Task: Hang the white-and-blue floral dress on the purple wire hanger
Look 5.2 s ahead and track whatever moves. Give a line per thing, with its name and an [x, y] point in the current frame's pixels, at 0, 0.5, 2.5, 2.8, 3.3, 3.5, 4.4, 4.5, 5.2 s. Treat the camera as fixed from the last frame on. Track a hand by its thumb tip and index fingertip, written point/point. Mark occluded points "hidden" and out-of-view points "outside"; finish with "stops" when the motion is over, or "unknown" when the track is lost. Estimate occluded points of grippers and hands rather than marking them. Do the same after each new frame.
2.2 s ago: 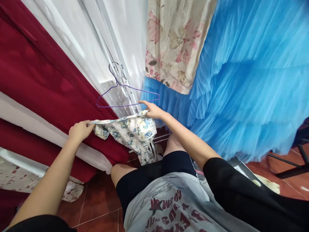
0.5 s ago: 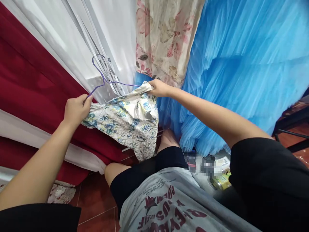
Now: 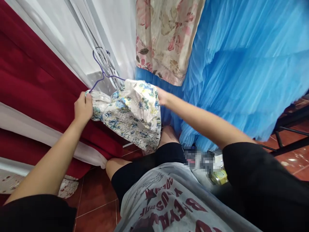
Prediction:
white-and-blue floral dress: [131, 115] [132, 121] hidden hidden hidden [128, 126] [132, 120] [132, 120] [127, 127]
purple wire hanger: [109, 81] [104, 85] hidden hidden hidden [73, 75] stops
left hand: [88, 96]/[91, 99] [81, 102]/[87, 106] unknown
right hand: [139, 87]/[137, 95] [144, 94]/[140, 96] [149, 141]/[140, 145] [157, 132]/[149, 134] [161, 122]/[157, 126] [145, 127]/[144, 131] [139, 136]/[140, 139] [139, 133]/[140, 137] [119, 90]/[120, 93]

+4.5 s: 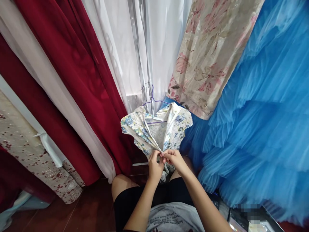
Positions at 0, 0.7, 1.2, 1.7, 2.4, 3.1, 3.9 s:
white-and-blue floral dress: [157, 139] [155, 144] [156, 135] [166, 139] [166, 162] [174, 137] [160, 136]
left hand: [162, 157]/[163, 156] [152, 126]/[152, 119] [123, 105]/[125, 106] [142, 132]/[143, 132] [166, 151]/[168, 146] [160, 131]/[160, 135] [133, 121]/[130, 110]
right hand: [162, 153]/[162, 157] [157, 112]/[156, 115] [155, 125]/[156, 129] [173, 136]/[171, 140] [168, 147]/[165, 145] [181, 99]/[182, 100] [179, 113]/[177, 111]

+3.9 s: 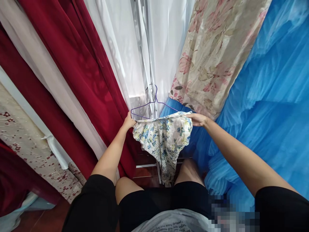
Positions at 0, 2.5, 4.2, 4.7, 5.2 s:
white-and-blue floral dress: [164, 139] [159, 133] [161, 135] [158, 137] [160, 141]
left hand: [136, 123]/[133, 112] [137, 107]/[134, 109] [138, 111]/[137, 115] [137, 112]/[137, 115] [137, 120]/[139, 116]
right hand: [183, 115]/[181, 113] [244, 222]/outside [244, 213]/[270, 226] unknown

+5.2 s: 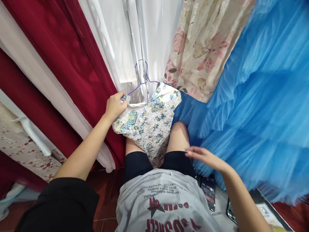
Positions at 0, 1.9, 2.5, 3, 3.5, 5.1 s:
white-and-blue floral dress: [150, 124] hidden [147, 127] [142, 128] [147, 121] [149, 132]

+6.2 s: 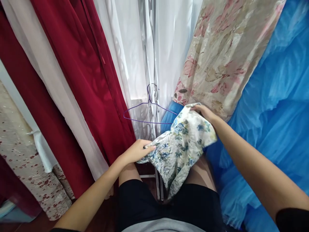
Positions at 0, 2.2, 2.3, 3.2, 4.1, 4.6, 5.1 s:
white-and-blue floral dress: [180, 150] [161, 143] [164, 142] [158, 147] [161, 144] [160, 150] [165, 143]
purple wire hanger: [152, 113] [178, 103] [179, 99] [160, 105] stops
right hand: [189, 108]/[191, 111] [196, 119]/[198, 118] [198, 116]/[200, 114] [159, 152]/[161, 159] [162, 110]/[162, 114] [162, 117]/[164, 122] [162, 137]/[163, 141]

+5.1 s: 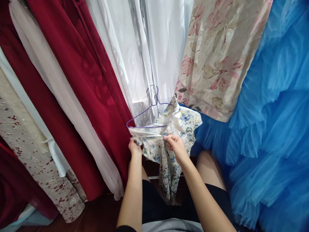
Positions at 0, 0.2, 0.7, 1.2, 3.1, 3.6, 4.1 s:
white-and-blue floral dress: [168, 143] [172, 151] [178, 175] [175, 163] [163, 151] [174, 144] [163, 151]
purple wire hanger: [155, 113] [155, 113] [155, 113] [155, 113] [164, 112] [159, 107] [157, 111]
left hand: [132, 134]/[135, 138] [145, 143]/[147, 146] [179, 144]/[180, 147] [149, 162]/[147, 164] [141, 116]/[143, 115] [133, 117]/[134, 120] [125, 129]/[127, 129]
right hand: [165, 137]/[166, 142] [186, 143]/[186, 146] [180, 151]/[175, 164] [188, 140]/[190, 138] [186, 124]/[195, 105] unknown

